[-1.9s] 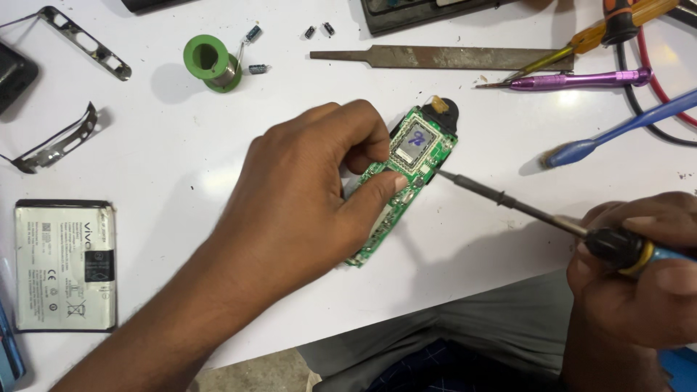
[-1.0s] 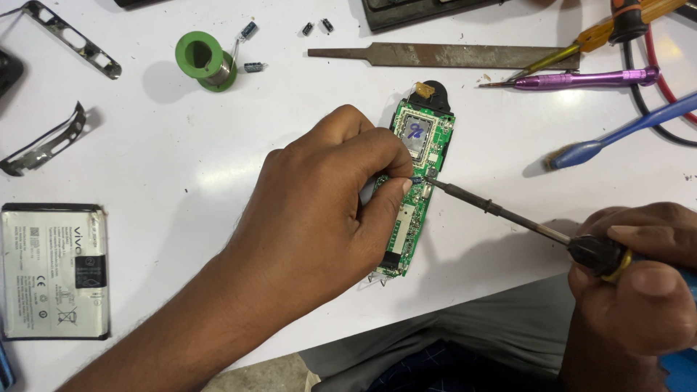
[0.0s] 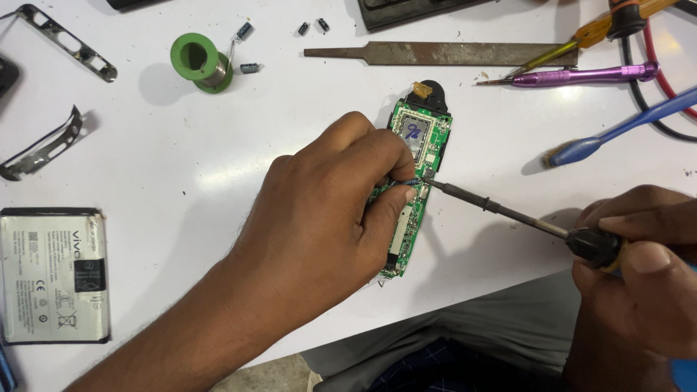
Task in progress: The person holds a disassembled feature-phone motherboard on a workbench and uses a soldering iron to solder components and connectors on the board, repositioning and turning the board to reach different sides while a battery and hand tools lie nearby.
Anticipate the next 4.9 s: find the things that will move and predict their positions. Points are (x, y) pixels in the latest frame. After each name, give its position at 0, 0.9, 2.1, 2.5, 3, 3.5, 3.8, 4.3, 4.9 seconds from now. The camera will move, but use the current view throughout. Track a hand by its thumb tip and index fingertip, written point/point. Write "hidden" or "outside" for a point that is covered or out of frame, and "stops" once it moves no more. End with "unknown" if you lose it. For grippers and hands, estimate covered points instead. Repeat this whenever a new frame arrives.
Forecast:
green phone circuit board: (411, 177) (409, 175) (410, 170) (410, 171) (409, 171) (405, 163) (388, 150) (407, 149) (412, 147)
blue and yellow soldering iron: (592, 245) (575, 269) (578, 261) (576, 263) (586, 239) (572, 249) (637, 211) (578, 229) (568, 230)
small dark capacitor: (412, 183) (414, 183) hidden hidden hidden hidden (391, 156) (407, 154) (409, 152)
left hand: (407, 200)/(397, 189) (393, 205)/(386, 184) (392, 206)/(392, 196) (393, 210)/(391, 200) (393, 213)/(388, 203) (394, 198)/(386, 181) (391, 177)/(383, 147) (410, 172)/(402, 150) (409, 161)/(405, 151)
right hand: (576, 227)/(636, 235) (601, 283)/(604, 253) (601, 253)/(605, 231) (610, 262)/(614, 240) (568, 241)/(607, 232) (611, 241)/(608, 237) (648, 224)/(638, 192) (599, 247)/(606, 202) (589, 251)/(595, 202)

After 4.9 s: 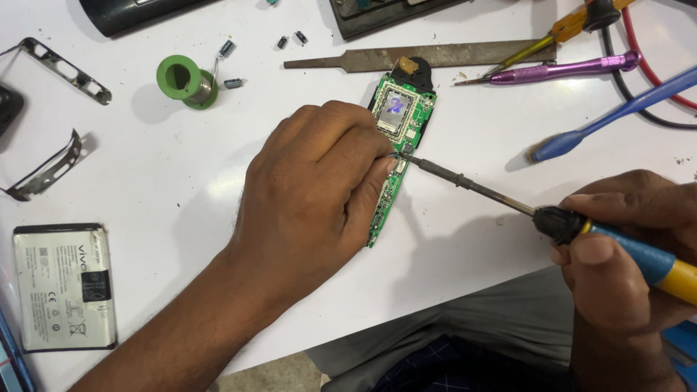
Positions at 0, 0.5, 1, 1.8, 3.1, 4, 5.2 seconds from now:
blue and yellow soldering iron: (559, 223) (559, 222) (559, 218) (551, 220) (546, 218) (542, 226) (550, 201)
left hand: (391, 164)/(386, 154) (391, 164)/(384, 156) (392, 162)/(381, 156) (390, 168)/(380, 157) (386, 168)/(378, 162) (387, 170)/(379, 162) (397, 195)/(375, 153)
right hand: (579, 244)/(585, 194) (585, 222)/(593, 193) (572, 217)/(578, 212) (580, 212)/(585, 212) (572, 211)/(580, 216) (559, 225)/(577, 224) (585, 189)/(578, 207)

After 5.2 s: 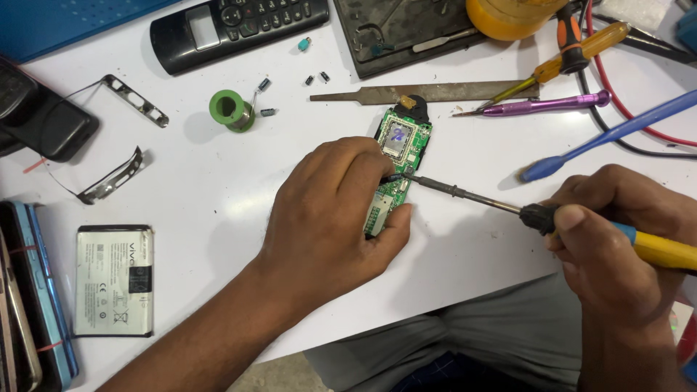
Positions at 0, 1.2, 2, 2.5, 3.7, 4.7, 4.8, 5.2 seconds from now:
blue and yellow soldering iron: (540, 218) (563, 213) (569, 224) (554, 222) (547, 217) (548, 213) (579, 205) (588, 198)
small dark capacitor: (393, 177) (396, 181) (395, 185) (394, 186) (392, 188) (346, 135) (342, 130) (323, 108)
left hand: (403, 208)/(385, 171) (387, 192)/(384, 180) (386, 190)/(384, 178) (386, 191)/(383, 181) (386, 194)/(381, 182) (382, 193)/(379, 184) (383, 191)/(378, 178) (315, 122)/(304, 123)
right hand: (569, 206)/(566, 223) (598, 203)/(586, 217) (561, 229)/(596, 212) (583, 211)/(576, 211) (535, 226)/(570, 196) (578, 199)/(580, 203) (622, 186)/(588, 205) (641, 182)/(589, 194)

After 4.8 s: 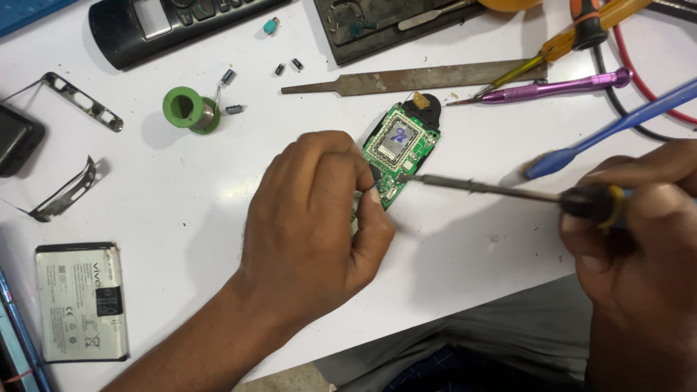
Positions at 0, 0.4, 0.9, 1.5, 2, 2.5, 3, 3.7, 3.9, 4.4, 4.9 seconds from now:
green phone circuit board: (387, 170) (373, 180) (373, 180) (373, 180) (378, 175) (379, 175) (379, 172) (377, 171) (378, 171) (368, 174) (368, 177)
blue and yellow soldering iron: (590, 203) (600, 194) (585, 188) (617, 181) (621, 200) (610, 241) (607, 256) (604, 238) (595, 237) (615, 232) (614, 234)
small dark capacitor: (321, 126) (297, 101) (268, 52) (252, 30) stops
left hand: (369, 196)/(361, 183) (286, 121)/(274, 123) (247, 64)/(245, 66) (335, 156)/(308, 118) (372, 226)/(340, 176) (370, 222)/(346, 174) (373, 221)/(346, 171) (373, 218)/(340, 163) (373, 219)/(339, 168) (359, 179)/(312, 157) (314, 150)/(302, 140)
right hand: (641, 182)/(600, 202) (664, 178)/(601, 188) (642, 178)/(604, 197) (676, 184)/(630, 197) (629, 231)/(633, 199) (617, 257)/(641, 218) (601, 272)/(634, 226) (622, 222)/(598, 252) (585, 265)/(616, 213) (611, 269)/(619, 224) (609, 272)/(621, 222)

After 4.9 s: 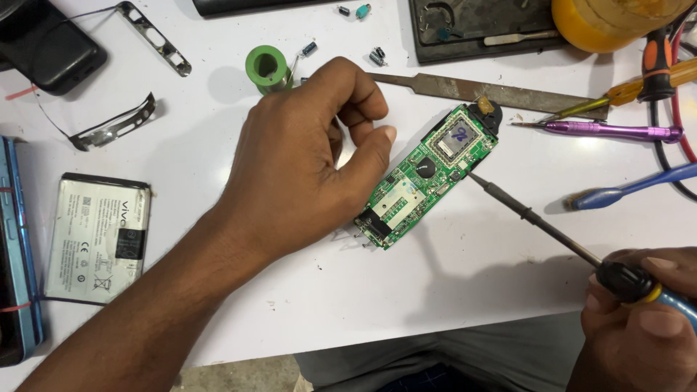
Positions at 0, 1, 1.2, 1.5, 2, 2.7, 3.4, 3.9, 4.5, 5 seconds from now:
green phone circuit board: (428, 174) (431, 170) (430, 171) (430, 172) (397, 133) (400, 130) (402, 131) (421, 137) (428, 134) (418, 132)
blue and yellow soldering iron: (626, 281) (569, 311) (573, 309) (660, 259) (672, 230) (665, 234) (660, 231) (667, 231) (687, 228) (683, 231)
left hand: (381, 137)/(372, 125) (415, 185)/(393, 133) (413, 176)/(393, 132) (416, 223)/(403, 162) (371, 146)/(383, 156) (364, 143)/(385, 140) (375, 143)/(381, 143) (401, 167)/(404, 156) (402, 173)/(408, 149) (389, 151)/(393, 146)
right hand: (617, 316)/(633, 271) (596, 286)/(574, 307) (586, 284)/(576, 280) (676, 275)/(651, 263) outside/(668, 244) outside/(661, 246) outside/(660, 243) outside/(659, 243) outside/(649, 255) outside/(660, 239)

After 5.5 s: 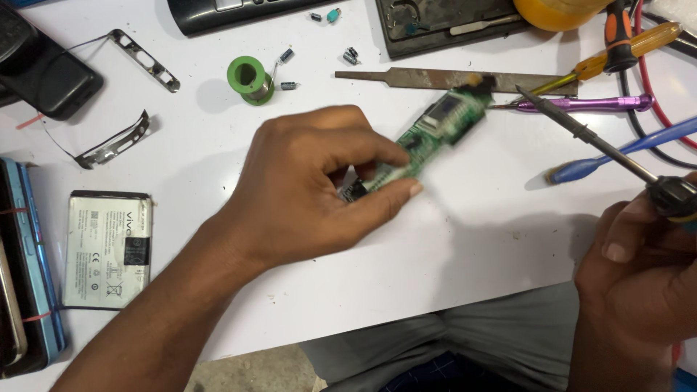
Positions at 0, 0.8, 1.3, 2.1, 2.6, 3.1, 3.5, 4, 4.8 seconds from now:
green phone circuit board: (420, 142) (433, 174) stops
blue and yellow soldering iron: (674, 198) (677, 240) (670, 239) (646, 255) (624, 263) (592, 277) (617, 269) (606, 275) (605, 278)
left hand: (403, 189)/(398, 166) (387, 194)/(410, 156) (351, 173)/(385, 160) (353, 179)/(397, 156) (375, 200)/(388, 161) (383, 215)/(398, 183) (390, 210)/(397, 152) (396, 210)/(399, 154) (399, 211)/(402, 162)
right hand: outside/(650, 211) (626, 234)/(624, 240) (656, 243)/(638, 250) (678, 262)/(653, 234) (645, 269)/(639, 241) (618, 292)/(617, 250) (620, 285)/(631, 248) (601, 296)/(629, 255) (574, 301)/(623, 261)

